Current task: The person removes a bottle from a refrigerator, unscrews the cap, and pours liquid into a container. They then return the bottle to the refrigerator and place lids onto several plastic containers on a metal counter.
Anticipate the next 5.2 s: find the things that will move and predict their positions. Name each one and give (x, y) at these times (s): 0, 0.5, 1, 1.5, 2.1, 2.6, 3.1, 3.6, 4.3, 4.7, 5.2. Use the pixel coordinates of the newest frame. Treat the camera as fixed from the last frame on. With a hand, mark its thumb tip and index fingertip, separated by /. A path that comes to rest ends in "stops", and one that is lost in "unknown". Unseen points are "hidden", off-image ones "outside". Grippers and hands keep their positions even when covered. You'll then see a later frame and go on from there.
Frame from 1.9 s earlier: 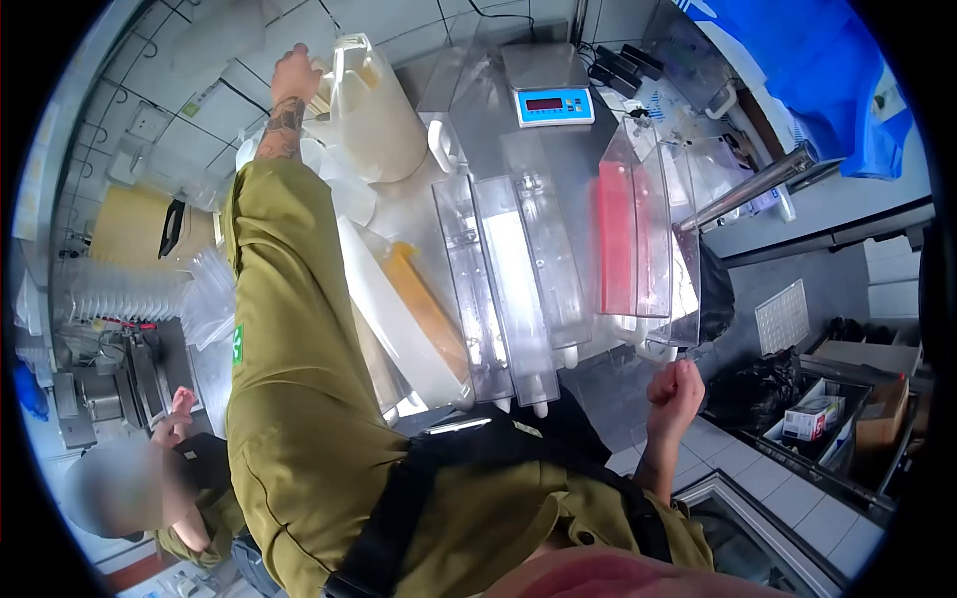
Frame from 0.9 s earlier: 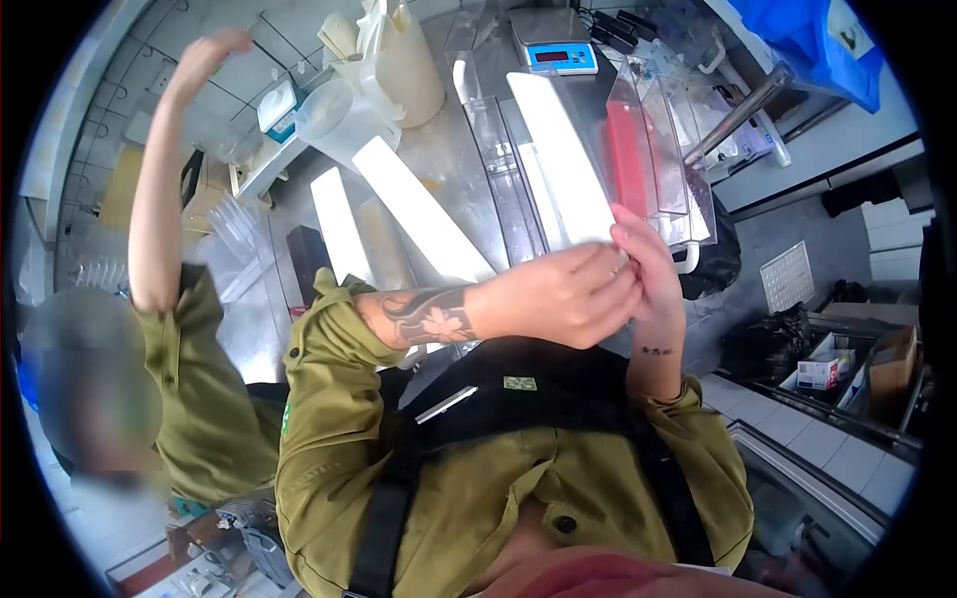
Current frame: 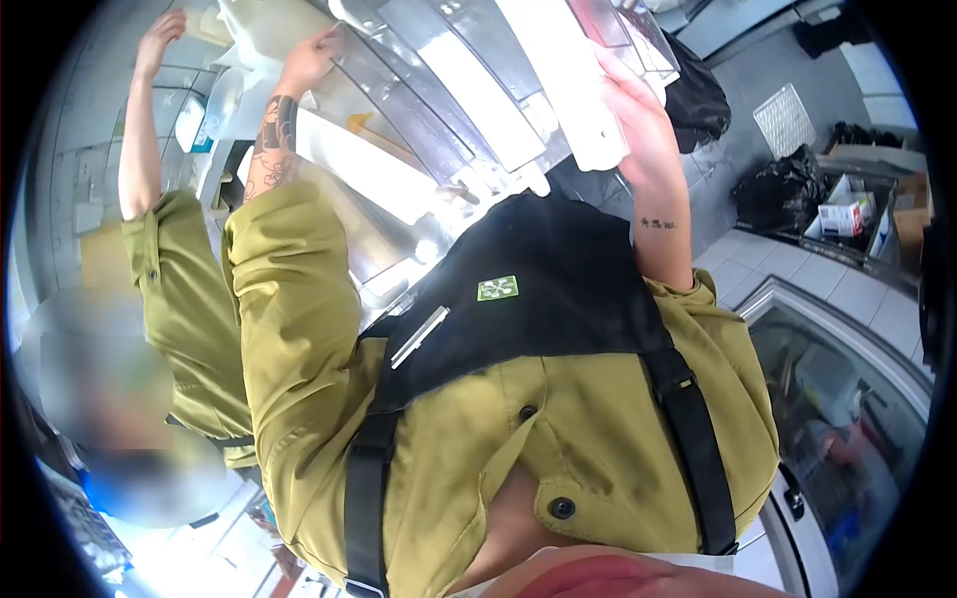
long white plastic lid: (561, 67) (541, 53) (556, 29) (533, 32) (452, 72) (450, 84) (463, 96) (401, 97) (339, 81) (393, 97) (432, 90)
long clear plastic container: (401, 102) (384, 86) (386, 63) outside outside stops
long clear container with whitish contents: (476, 97) (476, 97) (476, 97) (476, 97) (476, 97) (476, 97) (476, 97) (491, 128) (471, 141) (434, 126) (425, 115)
left hand: (333, 47)/(335, 33) (329, 42)/(309, 47) (360, 33)/(355, 41) outside outside (389, 8)/(384, 10) (392, 6)/(378, 14) (389, 3)/(376, 3) outside (378, 0)/outside (391, 11)/(389, 13)
right hand: (594, 77)/(575, 45) (577, 75)/(567, 48) (604, 84)/(596, 58) (595, 80)/(586, 52) (498, 101)/(499, 79) (487, 102)/(489, 70) (523, 186)/(564, 136) (518, 219)/(561, 192) (507, 253)/(544, 222) (531, 264)/(549, 269) (470, 126)/(491, 175)

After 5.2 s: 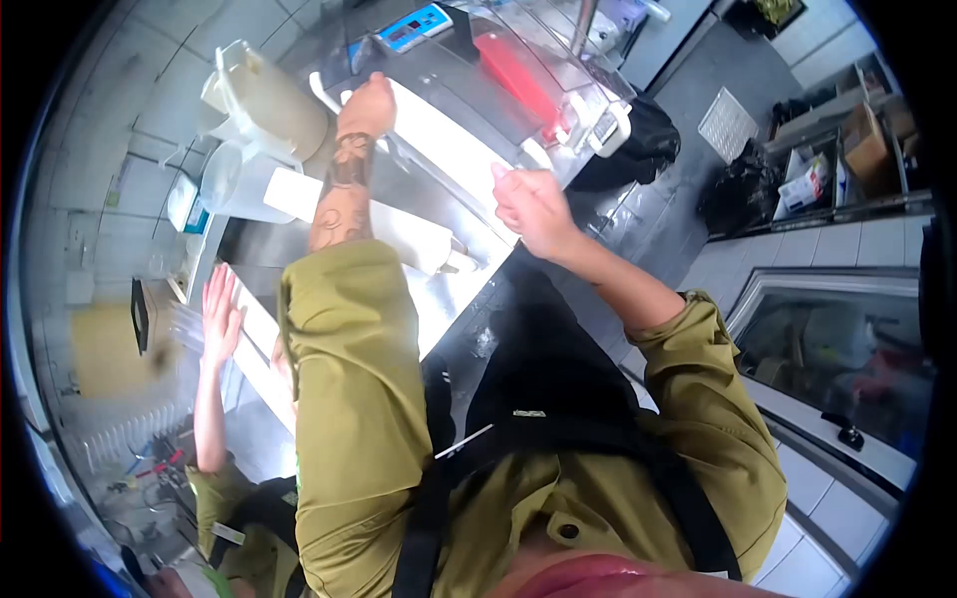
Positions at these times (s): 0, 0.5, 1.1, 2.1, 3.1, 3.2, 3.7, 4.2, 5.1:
long white plastic lid: (446, 147) (439, 132) (463, 151) (479, 173) (495, 247) (487, 296) (488, 437) (488, 437) hidden
long clear container with whitish contents: (440, 172) (436, 157) (476, 175) (486, 196) (522, 257) (522, 288) (518, 418) (518, 418) hidden
long clear plastic container: (476, 112) (476, 112) (476, 112) (353, 83) (366, 98) stops
long clear container with red liquid: (523, 82) (523, 82) (523, 82) (523, 82) (523, 82) (523, 82) (523, 82) (510, 104) (507, 229)
long clear plastic container: (573, 82) (573, 82) (573, 82) (573, 82) (573, 82) (573, 82) (571, 62) (566, 65) (562, 92)
left hand: (384, 82)/(379, 86) (385, 80)/(381, 88) (390, 66)/(373, 81) (415, 102)/(359, 103) (483, 182)/(422, 163) (462, 241)/(405, 227) (601, 149)/(580, 141) (516, 147)/(538, 149) (524, 349)/(544, 364)
right hand: (499, 168)/(521, 212) (482, 145)/(496, 179) (400, 75)/(426, 40) (327, 70)/(346, 71) (643, 132)/(629, 127) (644, 121)/(634, 108) (607, 120)/(608, 92) (612, 118)/(611, 101) (575, 6)/outside

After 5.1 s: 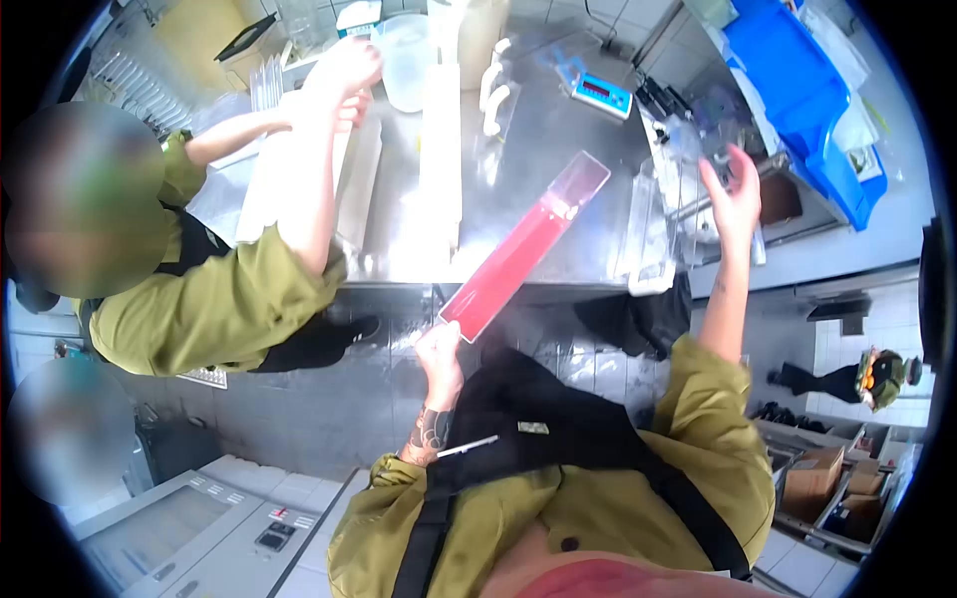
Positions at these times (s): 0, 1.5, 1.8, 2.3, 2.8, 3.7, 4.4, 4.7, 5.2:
long clear container with red liquid: (520, 251) (561, 193) (564, 190) (574, 184) stops
long white plastic lid: hidden outside outside outside (689, 123) (617, 160) (607, 162) (598, 171) (595, 149)
left hand: (453, 322)/(452, 349) (558, 254)/(553, 262) (556, 251)/(555, 260) (591, 262)/(593, 266) (600, 157)/(586, 135) (586, 87)/(577, 86) (577, 87)/(569, 90) stops
right hand: (702, 164)/(730, 146) outside outside unknown

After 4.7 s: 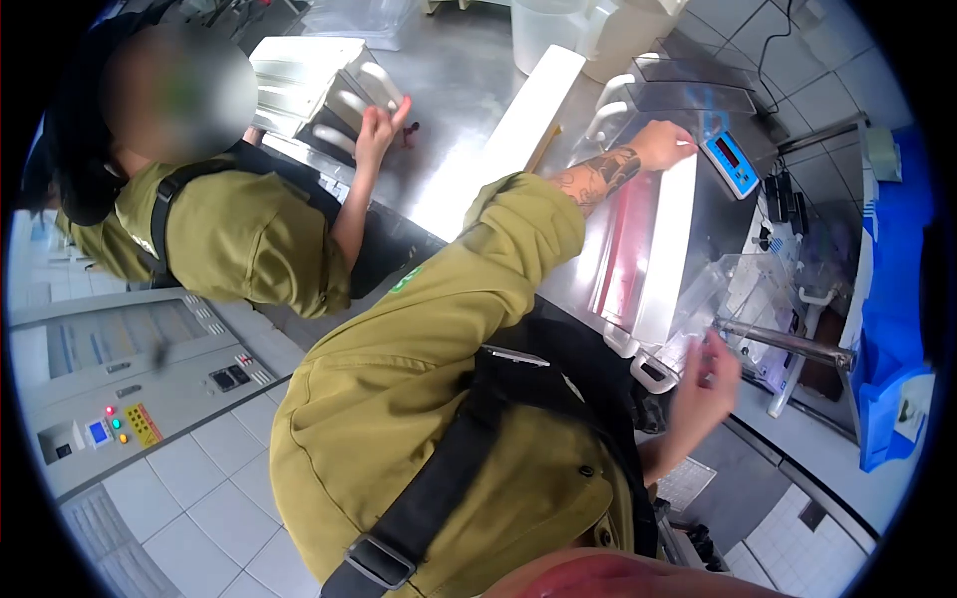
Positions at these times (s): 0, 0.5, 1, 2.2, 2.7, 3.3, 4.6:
long clear container with red liquid: (632, 247) (636, 246) (635, 250) (717, 256) (738, 254) (774, 322) (774, 322)
long white plastic lid: (668, 247) (674, 229) (673, 230) (709, 239) (712, 241) (701, 289) (701, 289)
long white plastic lid: hidden hidden hidden outside (678, 10) (838, 74) (760, 313)
left hand: (694, 151)/(688, 149) (694, 149)/(689, 146) (775, 141)/(767, 131) outside (707, 5)/outside unknown
right hand: (700, 342)/(712, 335) (704, 269)/(678, 293) (702, 272)/(678, 295) (697, 285)/(672, 309) (693, 286)/(669, 306) (740, 283)/(719, 276) (729, 333)/(761, 345)

